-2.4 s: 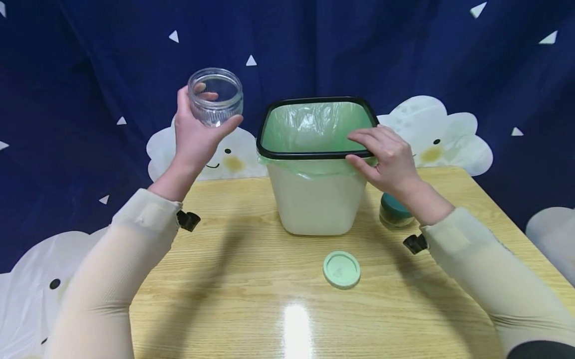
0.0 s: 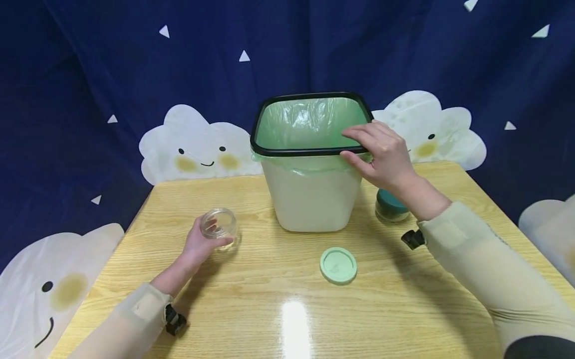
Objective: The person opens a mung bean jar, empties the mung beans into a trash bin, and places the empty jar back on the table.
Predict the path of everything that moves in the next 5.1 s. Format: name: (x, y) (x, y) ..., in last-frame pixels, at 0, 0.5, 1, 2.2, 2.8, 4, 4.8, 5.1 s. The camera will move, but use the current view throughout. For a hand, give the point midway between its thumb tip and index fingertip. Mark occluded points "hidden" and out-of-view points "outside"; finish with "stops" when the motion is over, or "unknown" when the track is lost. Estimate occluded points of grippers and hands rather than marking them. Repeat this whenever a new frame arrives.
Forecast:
left hand: (225, 226) (224, 231) (224, 232) (236, 218) (252, 215) (274, 230) (294, 238) (300, 239)
right hand: (344, 143) (344, 143) (344, 143) (352, 152) (368, 154) (409, 168) (410, 193) (406, 199)

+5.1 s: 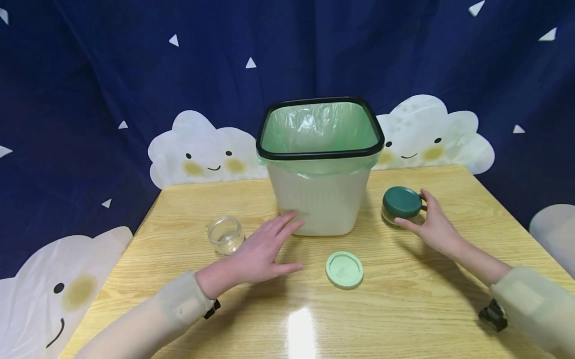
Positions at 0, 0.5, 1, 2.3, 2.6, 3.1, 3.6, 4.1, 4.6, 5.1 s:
filled jar with dark teal lid: (401, 206) (402, 207) (402, 208) (416, 189) (424, 188) (421, 195) (414, 204) (401, 216) (390, 220) (388, 224)
right hand: (412, 203) (411, 204) (405, 206) (414, 188) (420, 187) (419, 197) (412, 210) (400, 222) (390, 225) (386, 227)

